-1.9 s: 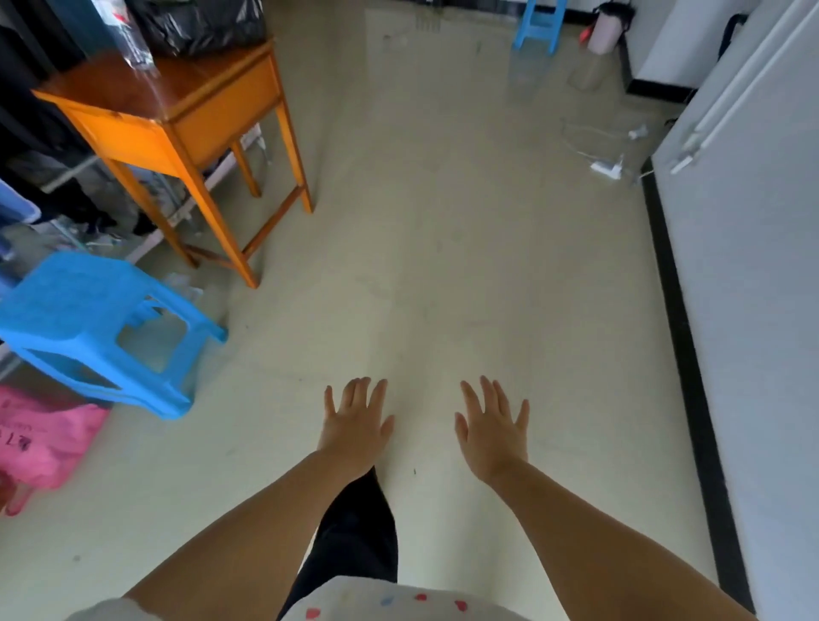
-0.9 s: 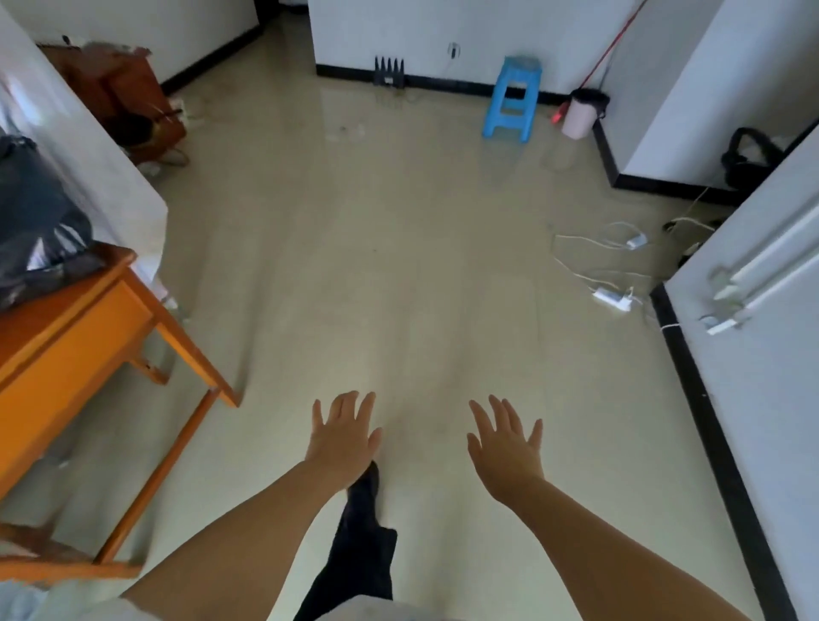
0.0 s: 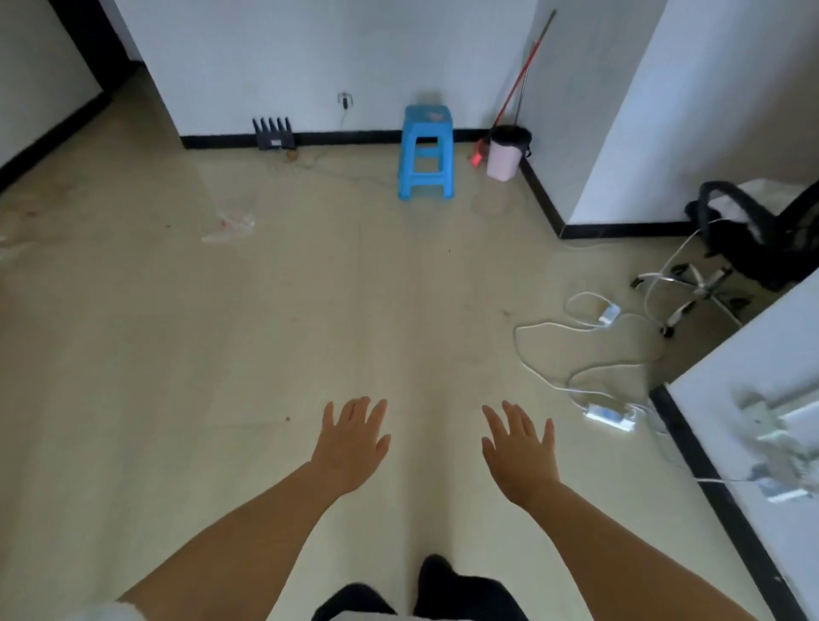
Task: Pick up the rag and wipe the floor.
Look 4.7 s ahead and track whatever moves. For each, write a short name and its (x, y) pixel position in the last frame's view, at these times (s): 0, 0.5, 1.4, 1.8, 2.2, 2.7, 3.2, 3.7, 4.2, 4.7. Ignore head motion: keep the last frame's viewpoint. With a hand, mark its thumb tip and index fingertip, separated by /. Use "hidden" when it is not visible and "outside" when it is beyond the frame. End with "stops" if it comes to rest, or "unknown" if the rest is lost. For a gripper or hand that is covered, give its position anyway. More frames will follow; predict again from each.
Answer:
small pale lavender rag: (435, 116) (435, 116) (435, 116) (435, 116) (435, 116) (432, 116) (430, 109) (394, 74) (378, 82) (410, 127)
left hand: (388, 430)/(377, 414) (387, 236)/(380, 243) (415, 104)/(412, 100) (414, 78)/(412, 77) (426, 90)/(423, 92) (423, 129)/(423, 127) (420, 114)/(420, 116) (385, 77)/(383, 83) (391, 85)/(389, 94) (454, 128)/(453, 143)
right hand: (487, 431)/(488, 397) (438, 235)/(440, 222) (453, 103)/(453, 100) (446, 83)/(448, 82) (450, 87)/(449, 92) (433, 120)/(432, 116) (436, 107)/(431, 108) (397, 71)/(391, 74) (380, 76)/(374, 83) (406, 119)/(407, 129)

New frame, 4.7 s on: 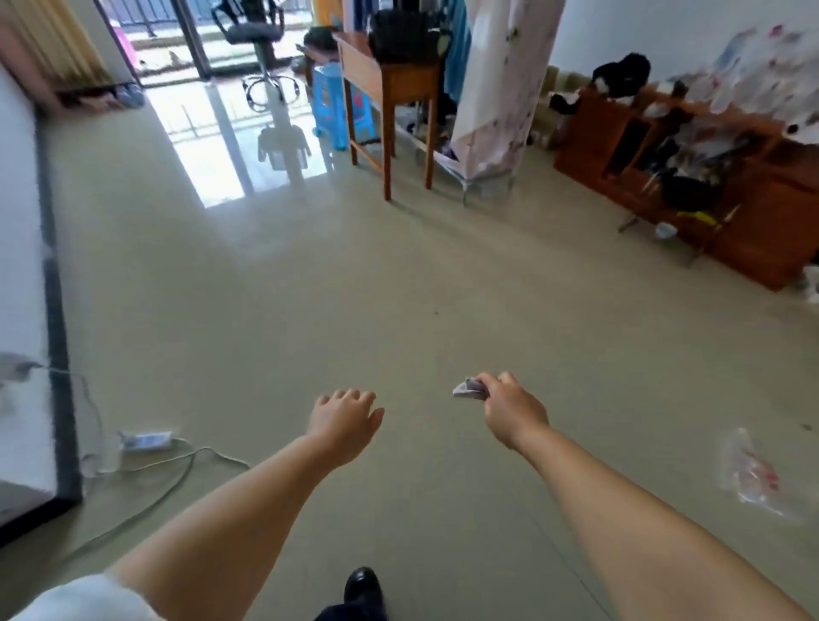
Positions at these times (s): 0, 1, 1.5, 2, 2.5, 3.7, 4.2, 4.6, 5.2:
small pale lavender rag: (471, 388) (326, 185) (242, 137) (160, 133) (103, 167) (182, 325) (129, 344) (112, 363) (153, 356)
left hand: (382, 406)/(373, 394) (285, 204)/(278, 213) (200, 152)/(195, 161) (135, 155)/(132, 168) (104, 196)/(107, 209) (168, 346)/(155, 355) (168, 345)/(166, 353) (162, 349)/(150, 357) (152, 357)/(145, 365)
right hand: (494, 397)/(475, 384) (337, 180)/(329, 182) (252, 130)/(245, 134) (165, 124)/(160, 130) (103, 159)/(101, 166) (188, 310)/(190, 321) (149, 335)/(138, 347) (126, 353)/(119, 367) (158, 345)/(159, 356)

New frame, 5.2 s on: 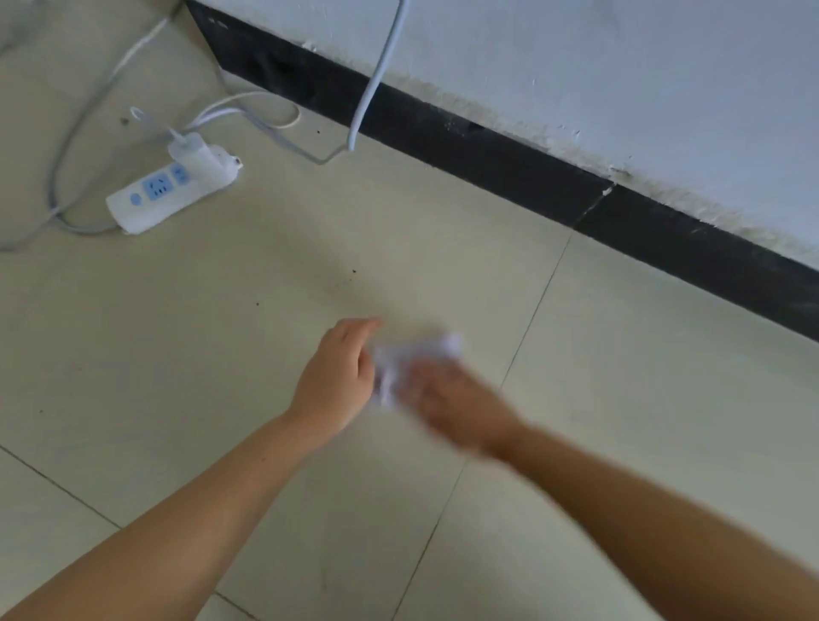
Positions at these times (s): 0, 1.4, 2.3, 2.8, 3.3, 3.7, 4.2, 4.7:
small pale lavender rag: (415, 365) (654, 425) outside (578, 281) (633, 404) (800, 559) (474, 498) outside
left hand: (357, 347)/(372, 319) (466, 383)/(467, 329) (477, 434)/(478, 336) (476, 434)/(476, 335) (477, 437)/(479, 337) (475, 437)/(472, 335) (497, 380)/(488, 342) (531, 417)/(536, 388)
right hand: (421, 398)/(404, 374) (611, 464)/(620, 424) (794, 426)/outside (552, 317)/(556, 278) (567, 418)/(604, 393) (727, 542)/(778, 530) (419, 536)/(450, 487) (709, 613)/(732, 591)

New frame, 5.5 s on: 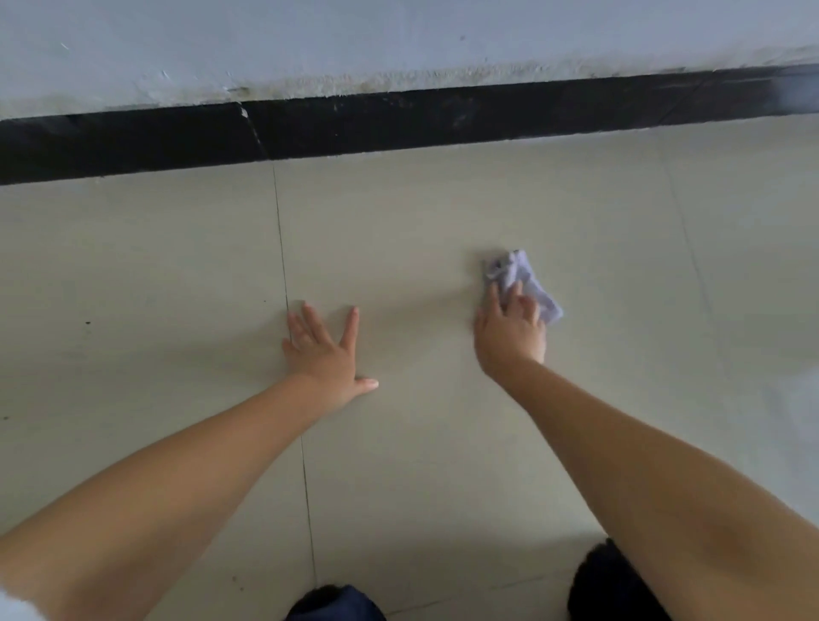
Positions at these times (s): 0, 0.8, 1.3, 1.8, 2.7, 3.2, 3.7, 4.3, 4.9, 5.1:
small pale lavender rag: (522, 286) (536, 290) (477, 222) (550, 188) (492, 318) (652, 292) (767, 328) outside (729, 240) (753, 232)
left hand: (377, 377)/(350, 303) (378, 372)/(345, 301) (438, 328)/(404, 278) (511, 320)/(464, 278) (443, 342)/(432, 303) (467, 351)/(447, 307) (500, 352)/(484, 328) (599, 335)/(586, 300) (585, 341)/(579, 305) (586, 341)/(553, 273)
right hand: (493, 306)/(501, 283) (517, 340)/(512, 296) (480, 253)/(455, 226) (523, 217)/(516, 192) (493, 367)/(470, 339) (613, 317)/(619, 287) (731, 336)/(743, 309) (789, 326)/(799, 300) (727, 255)/(720, 231) (705, 232)/(731, 213)

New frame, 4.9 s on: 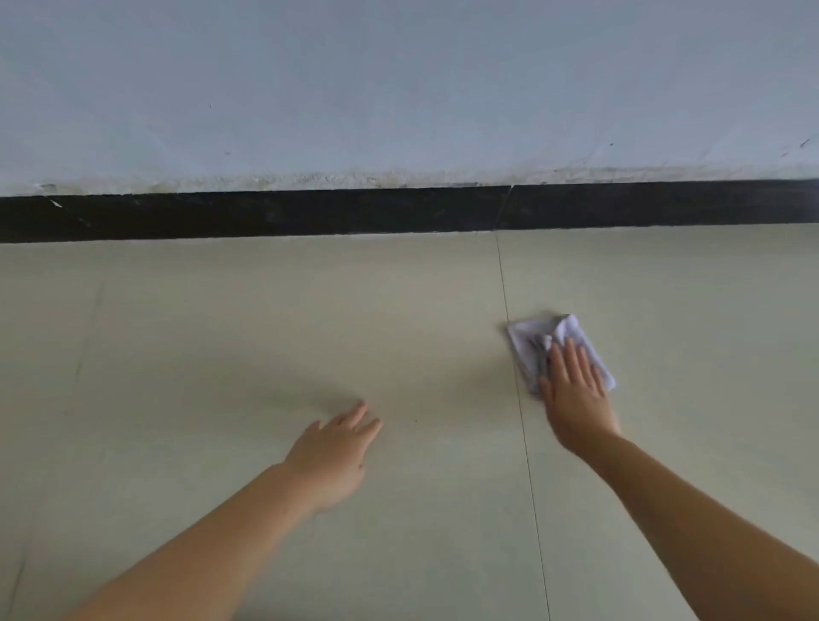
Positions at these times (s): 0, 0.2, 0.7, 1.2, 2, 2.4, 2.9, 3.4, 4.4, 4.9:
small pale lavender rag: (558, 353) (593, 347) (552, 287) (379, 294) (419, 502) (517, 269) (509, 392) (510, 399) (498, 355) (558, 466)
left hand: (362, 451)/(379, 407) (376, 450)/(357, 370) (368, 459)/(352, 372) (370, 460)/(352, 372) (345, 394)/(320, 340) (400, 421)/(385, 352) (393, 435)/(390, 359) (398, 437)/(390, 359) (453, 414)/(440, 388) (473, 422)/(448, 392)
right hand: (546, 371)/(558, 342) (541, 341)/(576, 323) (544, 309)/(543, 278) (373, 319)/(362, 291) (441, 550)/(407, 522) (509, 294)/(498, 261) (538, 467)/(485, 390) (520, 466)/(488, 394) (524, 378)/(478, 350) (585, 514)/(538, 480)

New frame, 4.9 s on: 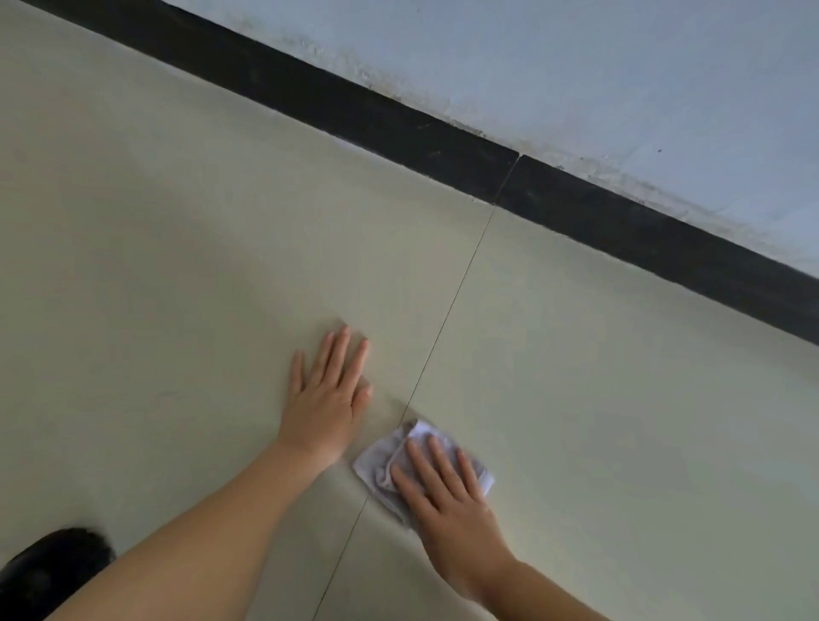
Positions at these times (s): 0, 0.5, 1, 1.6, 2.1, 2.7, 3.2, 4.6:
small pale lavender rag: (422, 470) (446, 418) (570, 298) (620, 308) (608, 351) (506, 358) (436, 480) (614, 363)
left hand: (361, 387)/(356, 347) (357, 386)/(354, 354) (382, 362)/(365, 327) (400, 371)/(370, 321) (399, 376)/(370, 322) (366, 372)/(371, 319) (348, 372)/(376, 320) (477, 420)/(494, 362)
right hand: (419, 526)/(394, 472) (423, 453)/(418, 412) (536, 323)/(542, 285) (590, 324)/(594, 291) (599, 384)/(582, 347) (517, 389)/(490, 367) (453, 526)/(416, 494) (603, 392)/(597, 346)

